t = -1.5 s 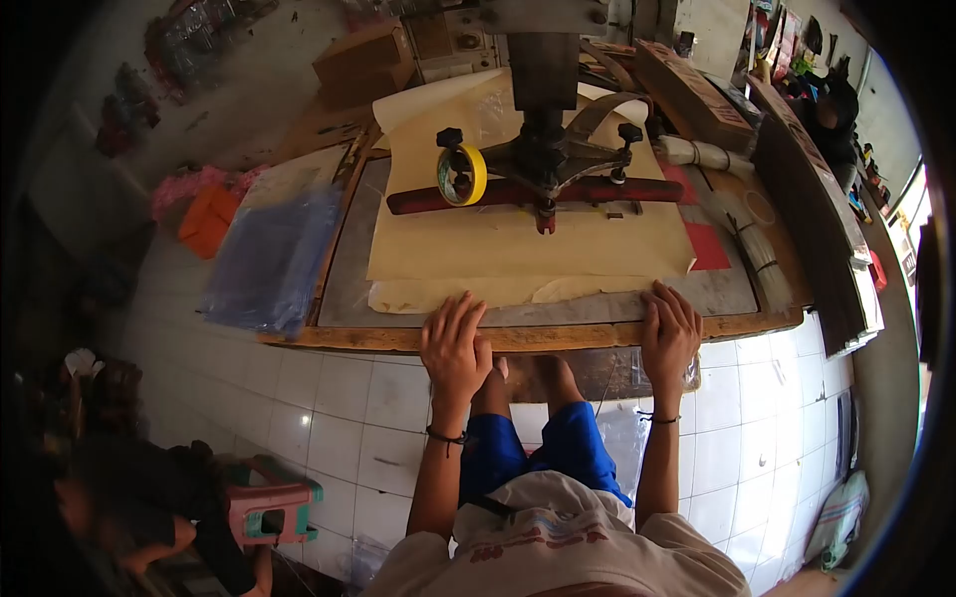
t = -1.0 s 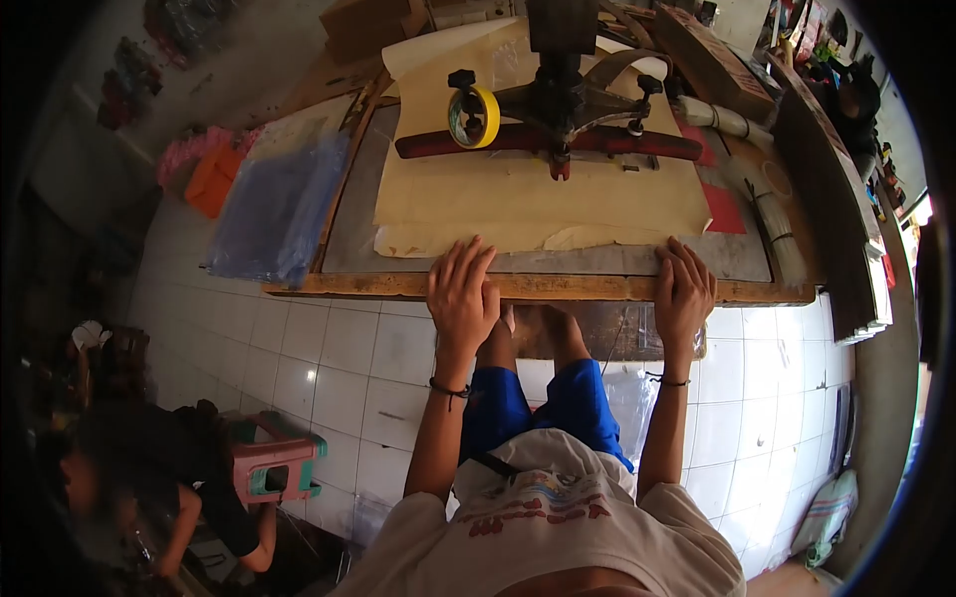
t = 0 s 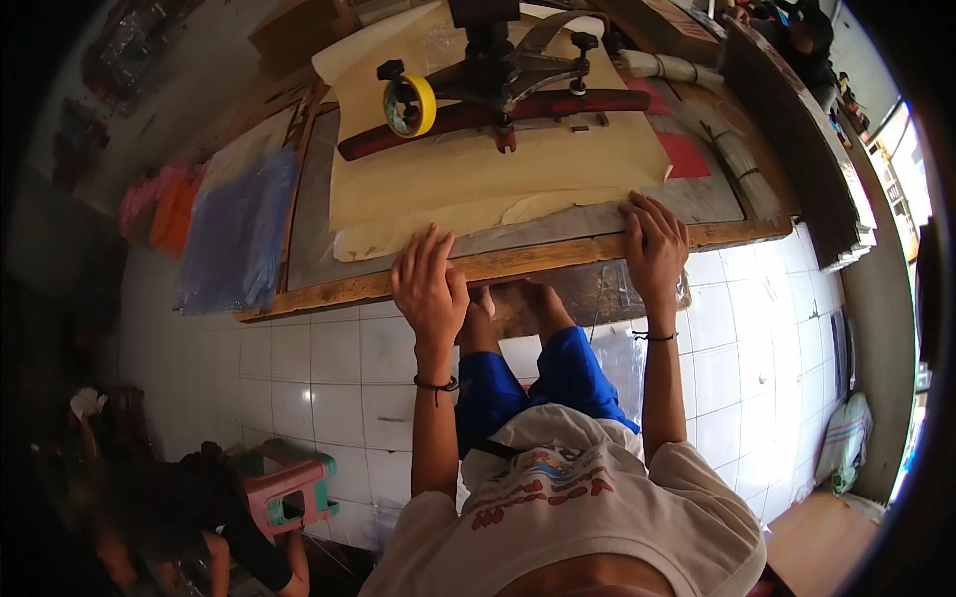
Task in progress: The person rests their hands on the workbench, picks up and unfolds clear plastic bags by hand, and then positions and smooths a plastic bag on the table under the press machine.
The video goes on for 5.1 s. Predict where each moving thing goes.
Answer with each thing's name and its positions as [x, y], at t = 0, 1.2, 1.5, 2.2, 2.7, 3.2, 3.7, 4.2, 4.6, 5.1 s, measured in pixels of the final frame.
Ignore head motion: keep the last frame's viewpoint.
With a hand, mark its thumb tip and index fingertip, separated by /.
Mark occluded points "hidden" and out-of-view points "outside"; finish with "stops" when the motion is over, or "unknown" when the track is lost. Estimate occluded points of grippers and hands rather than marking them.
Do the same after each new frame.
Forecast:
clear plastic handle strip: hidden hidden [779, 214] [589, 241] [519, 148] [520, 152] [526, 147] stops
left hand: [443, 266]/[449, 234] [443, 265]/[446, 238] [447, 263]/[452, 238] [532, 294]/[544, 288] [467, 167]/[466, 168] [471, 156]/[477, 151] stops
right hand: [636, 215]/[629, 206] [773, 197]/[774, 194] [797, 219]/[796, 212] [624, 222]/[622, 216] [582, 151]/[571, 147] [574, 151]/[568, 144] [569, 145]/[564, 139] [574, 148]/[567, 140] [571, 143]/[566, 136] [571, 140]/[566, 134]

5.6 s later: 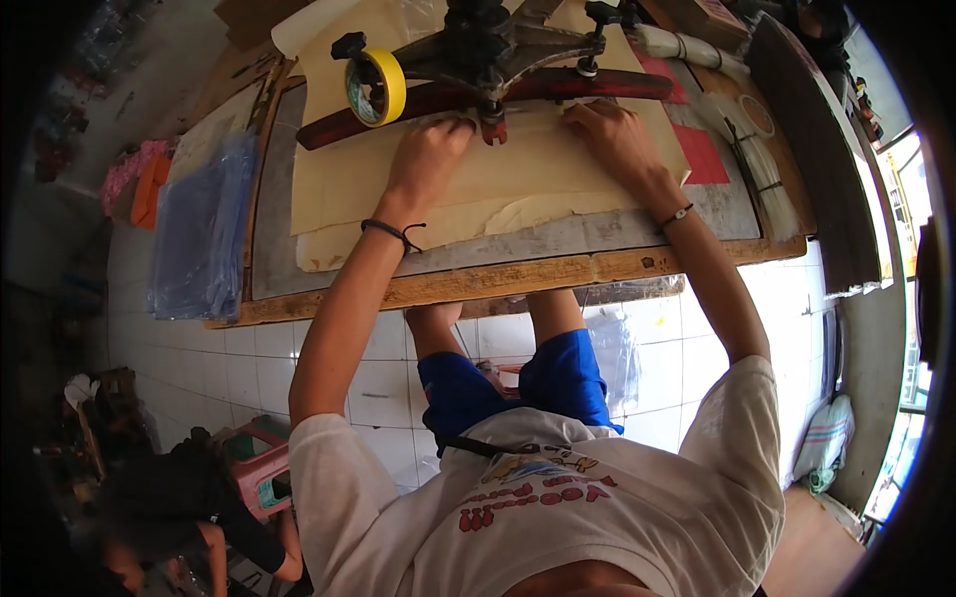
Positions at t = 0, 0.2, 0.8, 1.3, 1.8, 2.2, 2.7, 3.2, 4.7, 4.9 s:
left hand: [455, 141]/[466, 131] [455, 141]/[466, 132] [455, 142]/[465, 131] [446, 162]/[445, 137] [453, 299]/[421, 229] [430, 296]/[417, 247] stops
right hand: [577, 126]/[571, 119] [574, 127]/[571, 119] [575, 126]/[571, 117] [599, 155]/[590, 137] [609, 284]/[644, 226] [611, 291]/[639, 239] [636, 276]/[639, 239] stops

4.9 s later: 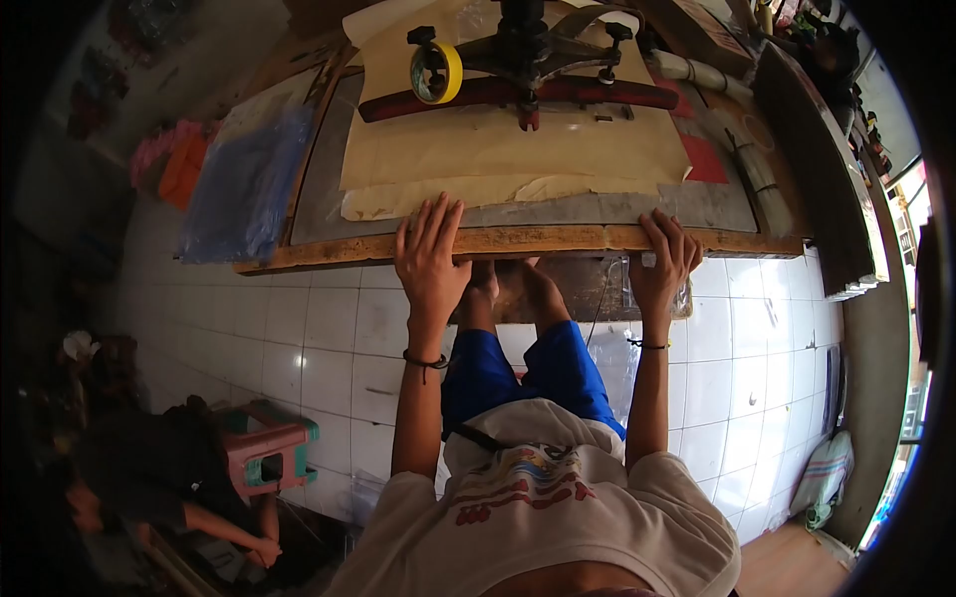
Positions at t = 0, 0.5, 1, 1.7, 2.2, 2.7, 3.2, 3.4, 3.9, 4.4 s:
clear plastic bag: [482, 33] [482, 33] [482, 33] [482, 33] [482, 33] [482, 33] [482, 33] [482, 33] [512, 61] [513, 59]
left hand: [460, 253]/[459, 203] [462, 254]/[458, 204] [461, 256]/[459, 205] [467, 257]/[457, 207] [462, 257]/[458, 207] [465, 254]/[461, 203] [512, 147]/[495, 118] [510, 141]/[497, 105] [510, 139]/[502, 99] [513, 135]/[507, 99]
right hand: [642, 252]/[643, 219] [641, 250]/[643, 218] [644, 251]/[644, 218] [640, 253]/[646, 221] [644, 258]/[649, 223] [646, 251]/[647, 220] [616, 193]/[600, 168] [608, 143]/[600, 119] [584, 135]/[585, 97] [581, 134]/[588, 92]

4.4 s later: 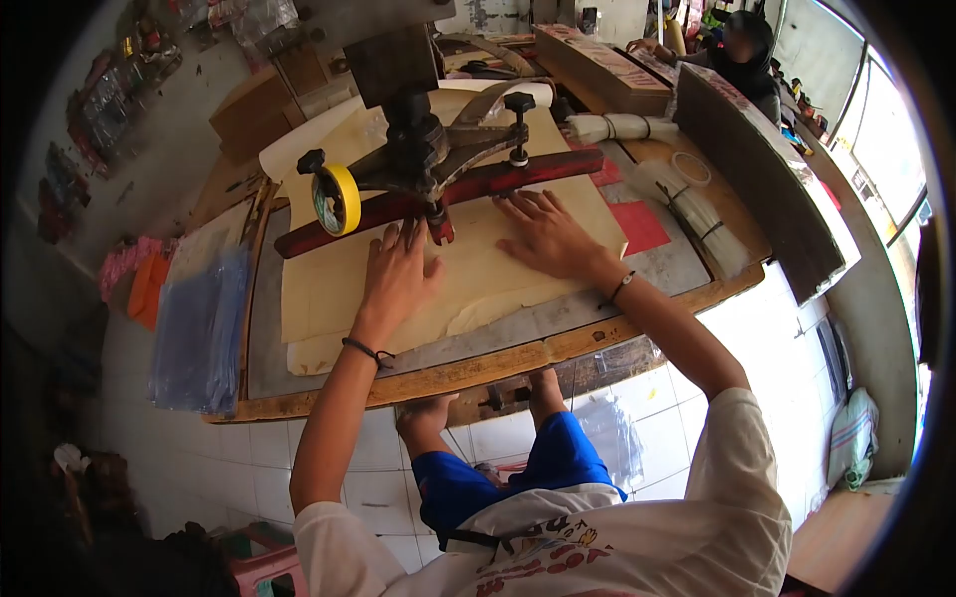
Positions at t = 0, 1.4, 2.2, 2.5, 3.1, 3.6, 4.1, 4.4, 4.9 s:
clear plastic bag: [418, 179] [422, 190] [433, 191] [435, 190] [434, 193] [425, 199] [416, 208] [417, 208] [407, 214]
left hand: [435, 260]/[422, 222] [441, 260]/[421, 223] [439, 262]/[414, 225] [440, 254]/[411, 218] [410, 240]/[389, 224] [400, 238]/[373, 229] [424, 244]/[378, 233] [425, 240]/[385, 234] [398, 256]/[365, 245]
right hand: [504, 243]/[503, 193] [510, 248]/[506, 214] [530, 237]/[537, 204] [520, 236]/[533, 203] [510, 239]/[510, 201] [486, 236]/[482, 212] [486, 241]/[491, 207] [493, 241]/[497, 203] [482, 255]/[483, 210]

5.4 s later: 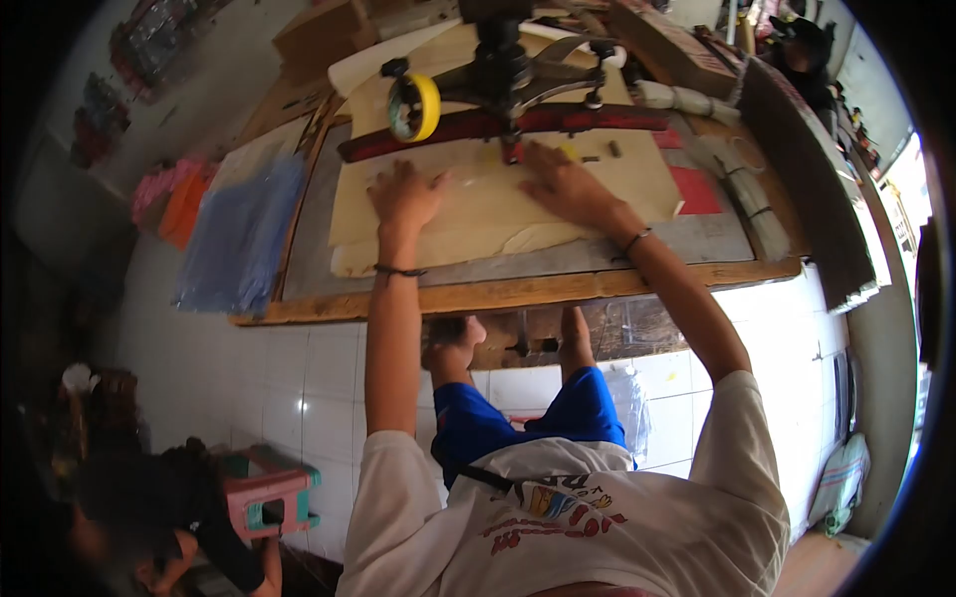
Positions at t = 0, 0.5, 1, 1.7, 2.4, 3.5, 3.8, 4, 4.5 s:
clear plastic bag: [463, 146] [462, 146] [447, 158] [411, 195] [405, 253] [383, 386] [448, 346] [473, 347] [469, 359]
clear plastic handle strip: hidden hidden hidden hidden [470, 357] hidden hidden [428, 299] [407, 237]
left hand: [446, 174]/[404, 163] [432, 175]/[393, 166] [432, 182]/[391, 170] [416, 220]/[370, 201] [418, 355]/[410, 334] [457, 401]/[429, 378] [441, 367]/[423, 343] [388, 344]/[309, 319] [364, 332]/[335, 288]
right hand: [527, 190]/[527, 152] [514, 183]/[522, 148] [510, 186]/[516, 148] [515, 188]/[518, 152] [530, 195]/[530, 176] [440, 448]/[395, 355] [445, 332]/[416, 323] [451, 280]/[436, 268] [458, 203]/[439, 168]

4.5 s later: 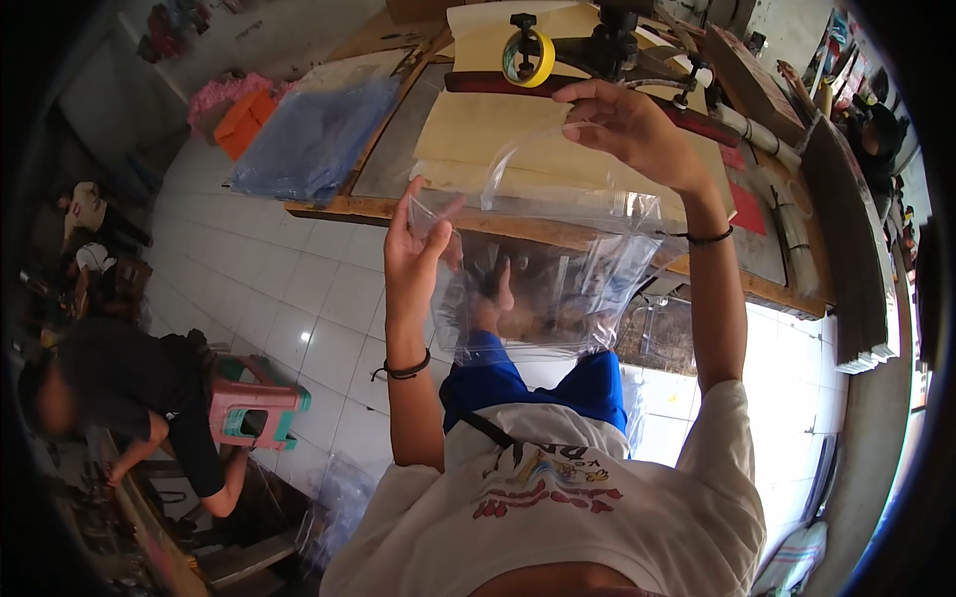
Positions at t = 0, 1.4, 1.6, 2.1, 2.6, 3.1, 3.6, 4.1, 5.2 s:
clear plastic bag: [538, 272] [549, 247] [554, 243] [554, 268] [556, 272] [557, 280] [661, 368] [722, 380] [656, 383]
clear plastic handle strip: [515, 146] hidden [526, 283] [545, 140] [545, 147] [547, 180] [703, 386] [758, 385] hidden
left hand: [448, 220]/[425, 180] [448, 220]/[440, 212] [444, 224]/[439, 217] [462, 227]/[439, 202] [468, 232]/[461, 217] [466, 246]/[460, 234] [668, 353]/[676, 341] [748, 357]/[754, 341] [548, 363]/[549, 362]
right hand: [570, 129]/[557, 101] [620, 202]/[636, 169] [630, 205]/[646, 177] [626, 211]/[636, 188] [635, 206]/[653, 188] [631, 221]/[635, 195] [686, 426]/[720, 360] [736, 396]/[764, 370] [687, 389]/[690, 377]

